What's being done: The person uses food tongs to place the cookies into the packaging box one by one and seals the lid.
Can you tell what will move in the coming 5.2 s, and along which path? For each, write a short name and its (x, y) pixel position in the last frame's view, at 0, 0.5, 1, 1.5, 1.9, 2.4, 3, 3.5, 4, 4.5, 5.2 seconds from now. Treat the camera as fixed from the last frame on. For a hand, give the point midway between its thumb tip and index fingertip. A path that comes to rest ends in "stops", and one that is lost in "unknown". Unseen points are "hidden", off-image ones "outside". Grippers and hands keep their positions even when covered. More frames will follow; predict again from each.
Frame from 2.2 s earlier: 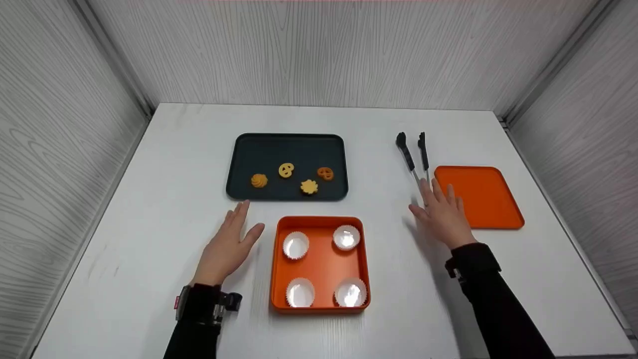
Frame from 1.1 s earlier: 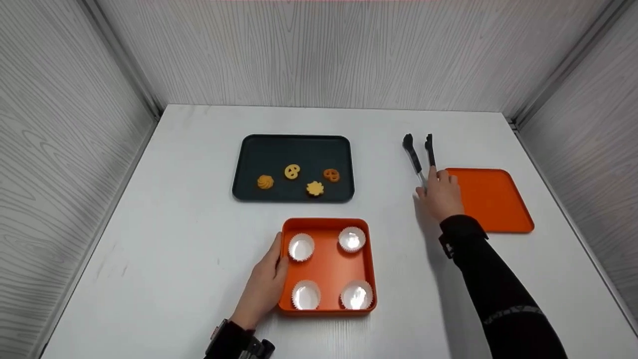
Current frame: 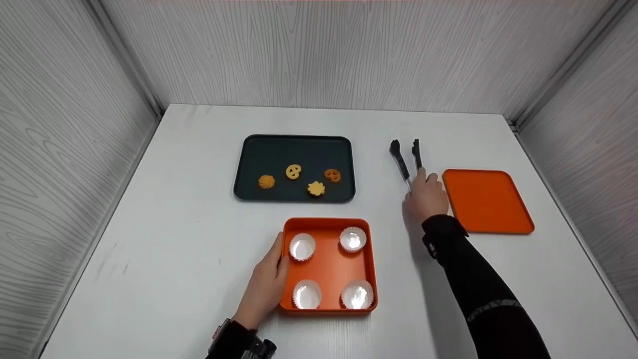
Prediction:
black-tipped metal food tongs: (412, 172) (406, 173) (394, 173) (368, 188) (359, 192) (354, 195) (350, 197) (353, 195) (366, 192) (384, 206) (392, 233)
yellow flower-shaped cookie: (316, 188) (316, 188) (316, 188) (316, 188) (316, 188) (316, 188) (316, 188) (314, 187) (323, 179) (337, 196) (345, 231)
right hand: (412, 176) (413, 181) (397, 175) (369, 190) (362, 195) (357, 198) (355, 200) (359, 199) (372, 197) (395, 214) (409, 237)

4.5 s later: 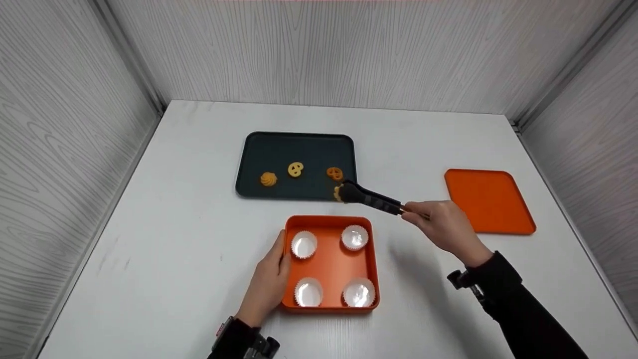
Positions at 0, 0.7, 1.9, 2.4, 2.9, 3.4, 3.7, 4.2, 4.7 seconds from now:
black-tipped metal food tongs: (387, 204) (395, 231) (389, 235) (391, 234) (392, 235) (392, 236) (392, 235) (389, 240) (386, 236)
yellow flower-shaped cookie: (340, 193) (347, 229) (348, 235) (349, 238) (347, 241) (349, 245) (349, 245) (348, 246) (345, 241)
right hand: (398, 212) (411, 236) (403, 241) (406, 239) (405, 240) (405, 241) (405, 239) (404, 243) (401, 239)

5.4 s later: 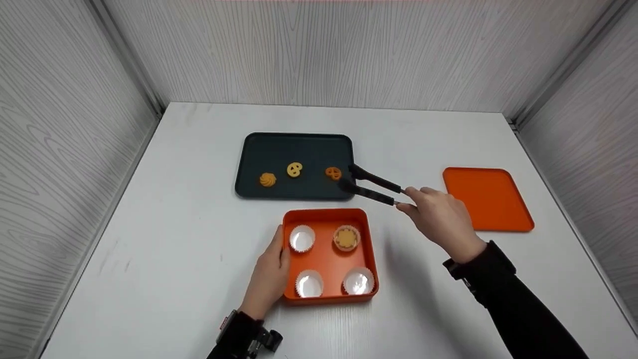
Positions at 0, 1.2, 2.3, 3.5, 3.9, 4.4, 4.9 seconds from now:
black-tipped metal food tongs: (390, 193) (367, 179) (368, 180) (378, 186) (381, 190) (389, 209) (397, 229)
brown pretzel-shaped cookie: (333, 174) (333, 174) (332, 174) (331, 173) (332, 176) (333, 195) (340, 218)
right hand: (397, 198) (372, 186) (375, 184) (385, 193) (387, 197) (398, 215) (410, 234)

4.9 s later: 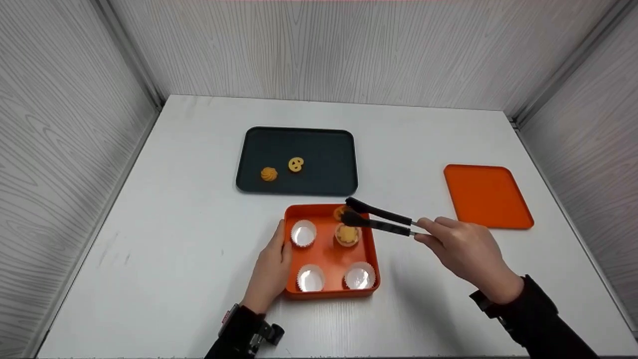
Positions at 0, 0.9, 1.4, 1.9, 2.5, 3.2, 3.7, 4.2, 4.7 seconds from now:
black-tipped metal food tongs: (400, 224) (367, 231) (351, 233) (347, 232) (349, 230) (365, 215) (364, 195) (356, 180) (347, 174)
brown pretzel-shaped cookie: (343, 212) (312, 226) (300, 230) (300, 232) stops
right hand: (412, 229) (379, 233) (362, 234) (356, 234) (358, 233) (374, 218) (374, 199) (363, 185) (353, 177)

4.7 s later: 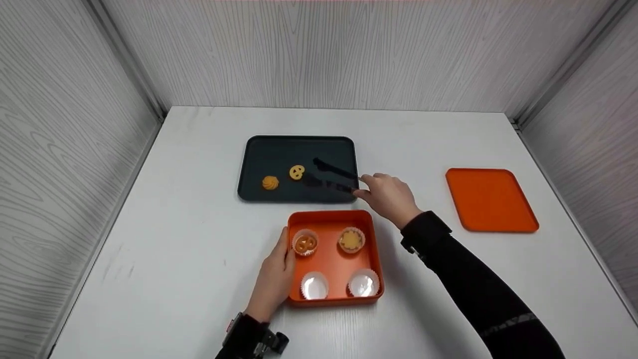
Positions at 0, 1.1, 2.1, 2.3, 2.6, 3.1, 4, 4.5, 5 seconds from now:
black-tipped metal food tongs: (348, 182) (334, 180) (335, 177) (342, 177) (345, 178) (330, 171) (324, 169) (326, 172) (340, 173)
right hand: (353, 185) (339, 185) (339, 180) (347, 180) (348, 183) (334, 174) (326, 170) (329, 173) (344, 175)

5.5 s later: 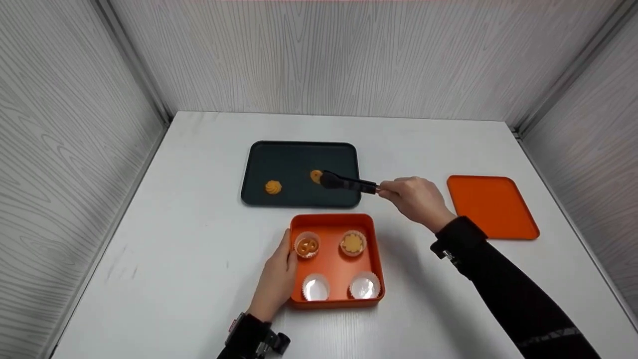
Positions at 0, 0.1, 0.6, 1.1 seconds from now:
black-tipped metal food tongs: (365, 185) (370, 188) (394, 207) (409, 233)
yellow pretzel-shaped cookie: (317, 177) (320, 178) (338, 202) (350, 240)
right hand: (375, 190) (380, 193) (409, 210) (431, 232)

